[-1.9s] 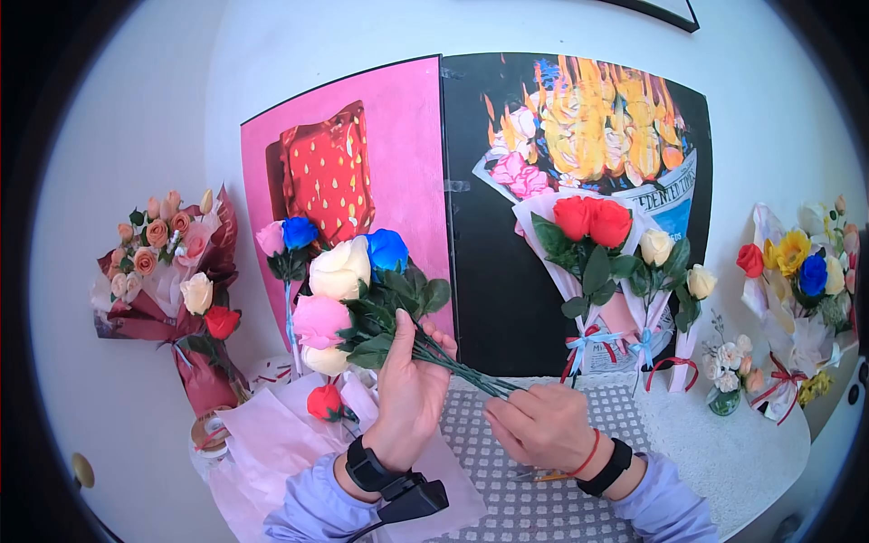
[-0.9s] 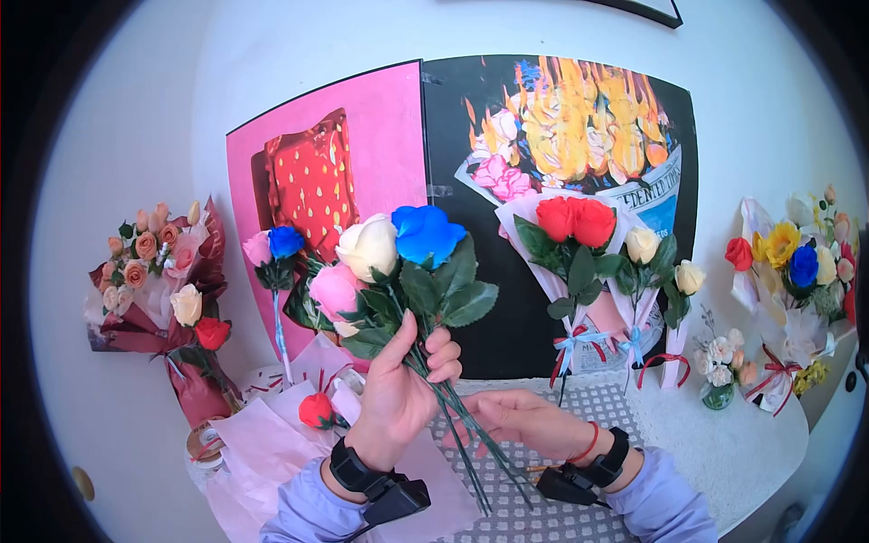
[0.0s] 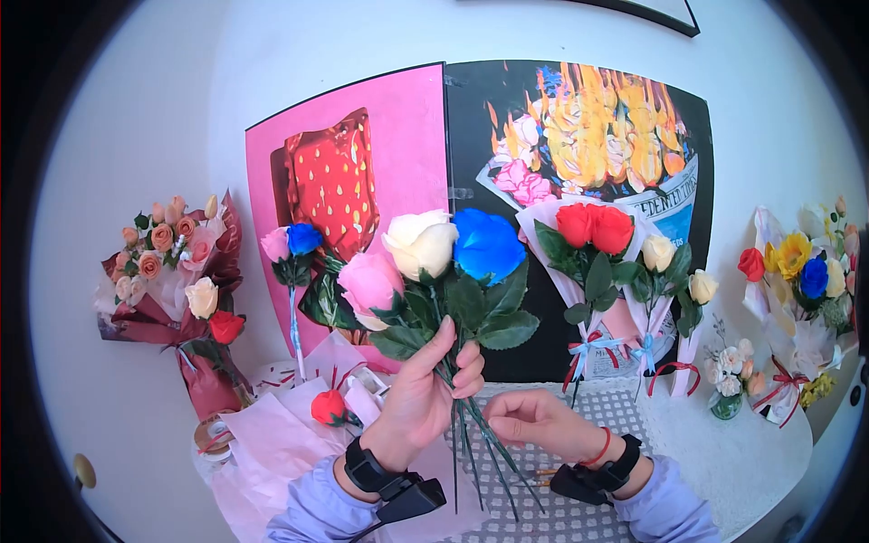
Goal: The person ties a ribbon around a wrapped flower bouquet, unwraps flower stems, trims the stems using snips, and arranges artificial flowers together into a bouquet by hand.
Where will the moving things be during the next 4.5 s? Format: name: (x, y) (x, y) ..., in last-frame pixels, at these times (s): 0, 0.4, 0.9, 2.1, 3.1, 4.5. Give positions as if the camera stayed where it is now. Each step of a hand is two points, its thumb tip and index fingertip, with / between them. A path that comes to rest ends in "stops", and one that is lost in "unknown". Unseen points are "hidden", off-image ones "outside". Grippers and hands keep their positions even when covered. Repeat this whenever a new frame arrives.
bunch of loose artificial roses: (437, 304) (433, 304) (403, 299) (410, 295) hidden (438, 320)
left hand: (439, 317)/(462, 332) (452, 321)/(465, 327) (420, 307)/(432, 311) (417, 305)/(434, 307) unknown
right hand: (493, 425)/(486, 436) (494, 429)/(502, 425) (511, 412)/(520, 410) (542, 460)/(548, 455) (543, 420)/(538, 416) (515, 362)/(516, 348)

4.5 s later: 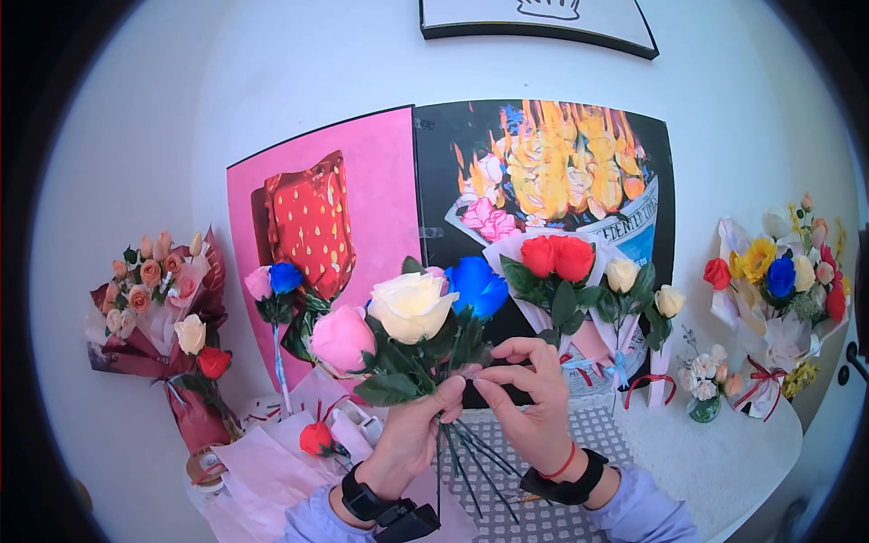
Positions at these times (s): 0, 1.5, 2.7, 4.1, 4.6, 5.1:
bunch of loose artificial roses: (414, 353) (389, 342) (398, 361) (413, 359) (389, 341) (389, 339)
left hand: (453, 376)/(463, 366) (422, 365)/(425, 361) (438, 388)/(441, 380) (443, 390)/(442, 379) (411, 361)/(427, 362) (406, 359)/(418, 363)
right hand: (485, 387)/(485, 374) (470, 420)/(464, 384) (477, 409)/(477, 409) (487, 412)/(495, 395) (493, 403)/(489, 380) (495, 397)/(492, 383)

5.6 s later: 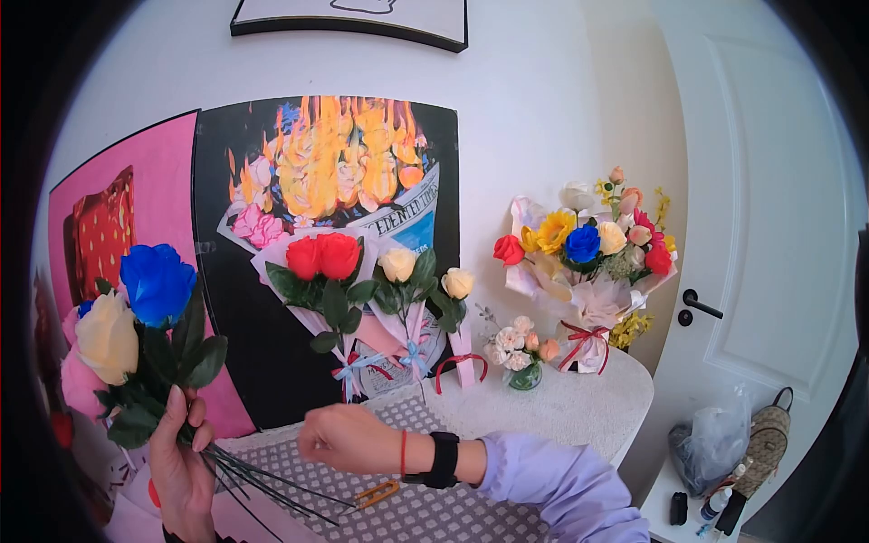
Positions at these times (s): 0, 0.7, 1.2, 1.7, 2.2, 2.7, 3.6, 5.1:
bunch of loose artificial roses: (152, 369) (153, 368) (156, 375) (145, 374) (145, 369) (148, 369) (148, 369) (225, 312)
left hand: (172, 391)/(177, 376) (171, 390)/(184, 386) (175, 385)/(182, 419) (160, 378)/(174, 419) (156, 376)/(171, 417) (159, 374)/(173, 416) (165, 375)/(175, 388) (235, 386)/(243, 368)
right hand: (316, 448)/(316, 448) (376, 474)/(376, 470) (313, 498)/(313, 493) (326, 475)/(324, 471) (323, 486)/(320, 485) (327, 481)/(328, 478) (233, 492)/(229, 480) (279, 395)/(273, 401)

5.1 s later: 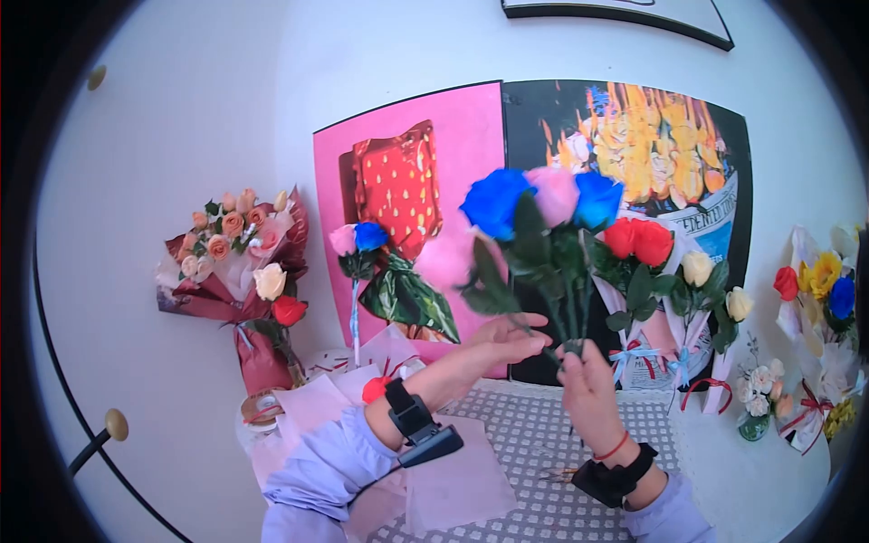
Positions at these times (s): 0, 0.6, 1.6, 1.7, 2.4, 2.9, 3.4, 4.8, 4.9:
bunch of loose artificial roses: (543, 265) (564, 231) (507, 328) (520, 369) (532, 394) (541, 403) stops
three-rose bouquet with blue ribbon: (357, 269) (357, 269) (335, 204) (344, 194) (452, 241) (515, 312) (571, 369) (565, 376) (565, 379)
left hand: (533, 332)/(538, 319) (344, 308)/(346, 304) (349, 260)/(348, 261) (357, 251)/(357, 251) (462, 321)/(461, 317) (534, 379)/(532, 379) (532, 446)/(539, 437) (231, 378)/(232, 380) (221, 386)/(222, 388)
right hand: (570, 353)/(559, 357) (602, 336)/(586, 340) (599, 395)/(593, 403) (609, 420)/(610, 432) (589, 423)/(594, 439) (549, 447)/(547, 444) (617, 445)/(608, 461) (624, 447)/(619, 465) (624, 447)/(621, 465)

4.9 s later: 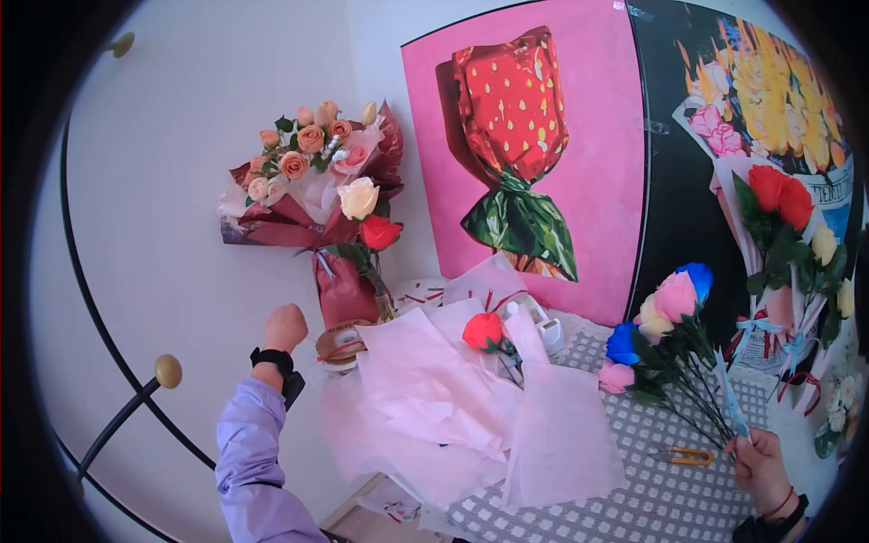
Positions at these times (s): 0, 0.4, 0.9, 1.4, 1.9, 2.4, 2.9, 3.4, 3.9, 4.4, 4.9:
three-rose bouquet with blue ribbon: (698, 342) (695, 341) (700, 333) (679, 331) (673, 330) (628, 455) (634, 458) (631, 458) (631, 460) (628, 453) (637, 451)
left hand: (294, 320)/(295, 323) (306, 343)/(304, 348) (313, 283)/(310, 288) (683, 402)/(681, 382) (693, 374)/(688, 387) (654, 525)/(647, 530) (660, 528)/(670, 518) (655, 525)/(664, 513) (662, 516)/(664, 508) (659, 509)/(662, 506) (656, 518)/(663, 512)
right hand: (741, 436)/(732, 456) (742, 437)/(733, 456) (746, 432)/(733, 453) (745, 432)/(711, 449) (722, 456)/(716, 445) (672, 539)/(665, 527) (694, 529)/(694, 527) (682, 515)/(685, 509) (674, 522)/(677, 516) (676, 516)/(679, 516) (675, 509)/(675, 514)

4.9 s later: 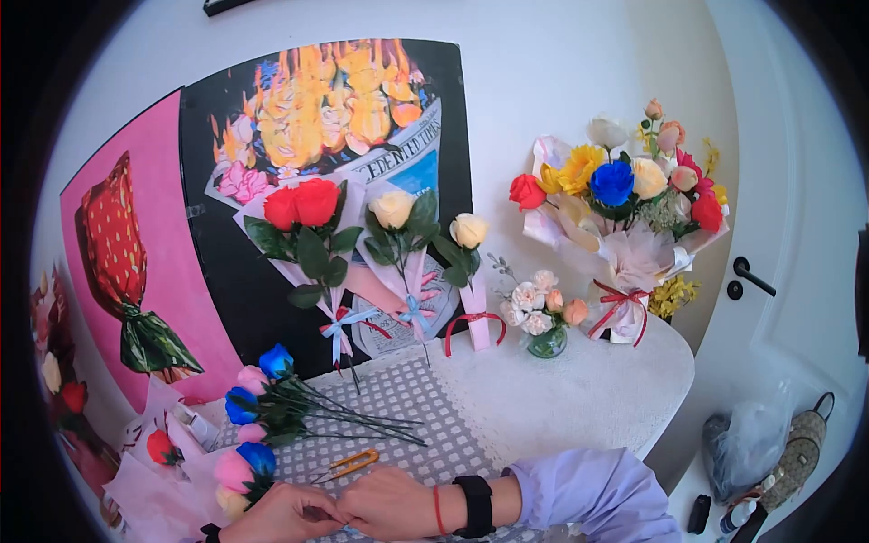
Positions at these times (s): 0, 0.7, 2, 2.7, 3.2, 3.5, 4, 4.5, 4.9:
right hand: (354, 514)/(360, 517) (353, 519)/(363, 518) (566, 359)/(582, 344) (532, 358)/(566, 328) (536, 353)/(562, 330) (538, 353)/(557, 326) unknown

